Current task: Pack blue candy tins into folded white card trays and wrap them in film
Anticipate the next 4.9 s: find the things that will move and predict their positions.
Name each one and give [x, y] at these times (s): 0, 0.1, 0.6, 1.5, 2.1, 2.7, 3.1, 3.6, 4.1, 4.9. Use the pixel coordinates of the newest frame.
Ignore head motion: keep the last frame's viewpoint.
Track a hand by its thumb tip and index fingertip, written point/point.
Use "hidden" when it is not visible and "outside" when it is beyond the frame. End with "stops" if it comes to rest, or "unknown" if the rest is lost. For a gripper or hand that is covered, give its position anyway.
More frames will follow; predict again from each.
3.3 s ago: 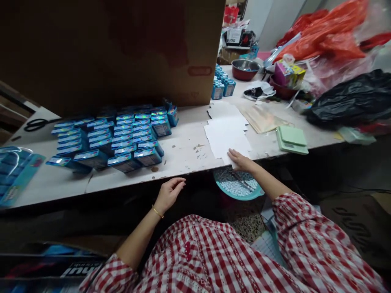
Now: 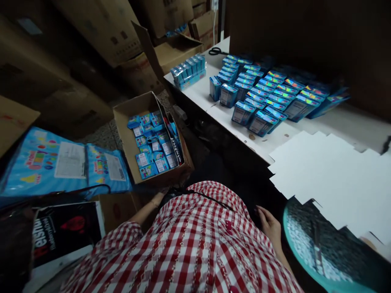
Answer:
white folding card tray: [309, 169] [309, 169] [314, 170] [306, 161] [306, 157] [308, 154] [306, 156] [308, 157] [308, 153] [315, 150]
left hand: [170, 181]/[170, 186] [171, 174]/[173, 177] [262, 170]/[274, 165] [269, 162]/[271, 165] [268, 164]/[268, 168] [269, 164]/[270, 166] [277, 163]/[273, 166] [283, 166]/[277, 168] [292, 171]/[285, 170] [292, 169]/[287, 170]
right hand: [258, 212]/[256, 209] [266, 221]/[263, 217] [290, 201]/[291, 188] [307, 195]/[299, 189] [296, 180]/[290, 183] [286, 192]/[292, 190] [281, 190]/[274, 174] [305, 186]/[299, 185] [290, 180]/[291, 174] [307, 181]/[323, 172]

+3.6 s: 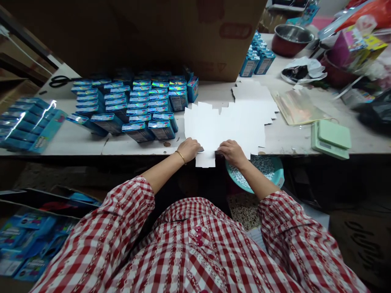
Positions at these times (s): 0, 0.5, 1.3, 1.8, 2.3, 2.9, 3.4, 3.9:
white folding card tray: [206, 130] [204, 128] [204, 124] [208, 123] [203, 130] [201, 155] [197, 165] [197, 168]
left hand: [199, 148]/[198, 152] [206, 147]/[203, 149] [204, 147]/[203, 149] [206, 147]/[206, 147] [207, 159]/[203, 158] [190, 133]/[188, 124] [188, 144]/[194, 145] [196, 142]/[194, 146]
right hand: [219, 150]/[217, 152] [209, 155]/[208, 149] [215, 148]/[216, 136] [212, 151]/[215, 136] [217, 143]/[218, 129] [203, 146]/[197, 142] [209, 143]/[203, 144] [204, 144]/[203, 137]

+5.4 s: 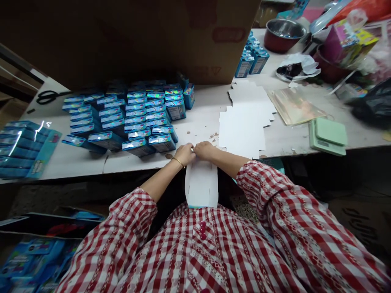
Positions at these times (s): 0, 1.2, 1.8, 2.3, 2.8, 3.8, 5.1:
white folding card tray: [202, 179] [198, 149] [214, 153] [211, 149] [207, 144] stops
bunch of four blue candy tins: [163, 138] [163, 138] [163, 138] [163, 138] [163, 138] [163, 134] [171, 131]
left hand: [195, 154]/[195, 149] [202, 164]/[198, 163] [198, 152]/[203, 143] [207, 162]/[203, 159] [202, 149]/[196, 138] [166, 150]/[150, 136] [182, 147]/[150, 119]

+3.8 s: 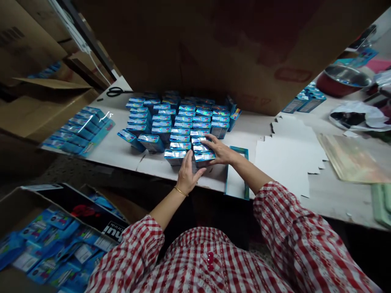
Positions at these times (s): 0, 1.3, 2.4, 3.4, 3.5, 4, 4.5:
white folding card tray: [237, 175] [237, 175] [245, 180] [246, 186] stops
bunch of four blue candy tins: [203, 151] [214, 152] [252, 163] stops
pair of blue candy tins: [234, 116] [234, 116] [234, 116] [237, 115] [240, 115] [237, 122] [241, 123]
left hand: [203, 170]/[193, 152] [222, 173]/[201, 137] [252, 189]/[239, 151] [245, 186]/[237, 157] [246, 187]/[237, 157] [249, 187]/[238, 158] [247, 184]/[238, 158]
right hand: [207, 168]/[201, 141] [233, 141]/[224, 133] [252, 156]/[253, 142] [237, 96]/[238, 99] [246, 104]/[248, 104] [231, 112]/[237, 109] [242, 124]/[244, 108]

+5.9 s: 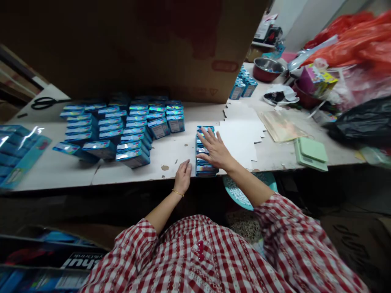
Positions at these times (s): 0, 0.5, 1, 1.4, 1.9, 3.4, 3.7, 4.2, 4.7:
clear plastic film sleeve: hidden [283, 125] [282, 124] [283, 123] [284, 122] [218, 187] [211, 158] [226, 49] [207, 111]
left hand: [190, 164]/[191, 160] [190, 153]/[188, 147] [188, 149]/[182, 141] [211, 154]/[210, 149] [201, 155]/[201, 151] [202, 171]/[201, 171] [191, 150]/[190, 146] [193, 99]/[188, 92] [194, 130]/[194, 129]
right hand: [194, 164]/[192, 142] [257, 148]/[261, 141] [279, 138]/[279, 139] [278, 138]/[275, 139] [273, 135]/[273, 137] [207, 174]/[212, 174] [228, 159]/[227, 157] [241, 104]/[243, 99] [214, 130]/[212, 132]

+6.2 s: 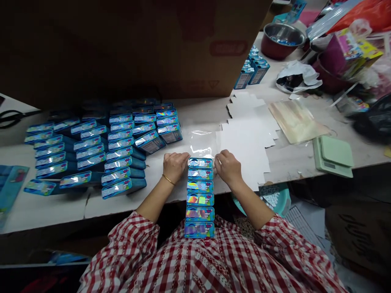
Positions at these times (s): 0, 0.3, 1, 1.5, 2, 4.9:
white folding card tray: [200, 202] [200, 202] [200, 202] [200, 202] [200, 202] outside
bunch of four blue candy tins: [200, 182] [200, 182] [200, 182] [200, 182] [200, 182] outside
pair of blue candy tins: [200, 222] [200, 222] [200, 222] [200, 222] [200, 222] outside
clear plastic film sleeve: [202, 143] [202, 140] [202, 149] [200, 164] [201, 193] outside
left hand: [189, 157]/[189, 158] [187, 164]/[187, 166] [186, 176]/[185, 181] [183, 188]/[182, 193] [180, 233]/[181, 238] outside
right hand: [216, 158]/[215, 160] [216, 166]/[216, 170] [215, 176]/[215, 182] [214, 190]/[216, 196] [222, 234]/[228, 241] outside

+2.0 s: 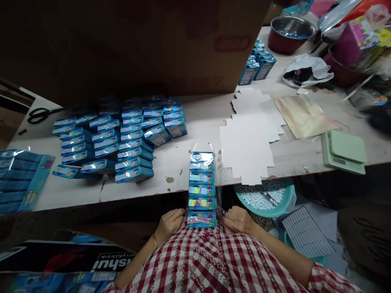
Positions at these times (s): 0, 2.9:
white folding card tray: [202, 195] outside
bunch of four blue candy tins: [202, 174] outside
pair of blue candy tins: [202, 212] outside
clear plastic film sleeve: [203, 183] outside
left hand: [183, 218]/[184, 224] outside
right hand: [223, 221]/[228, 228] outside

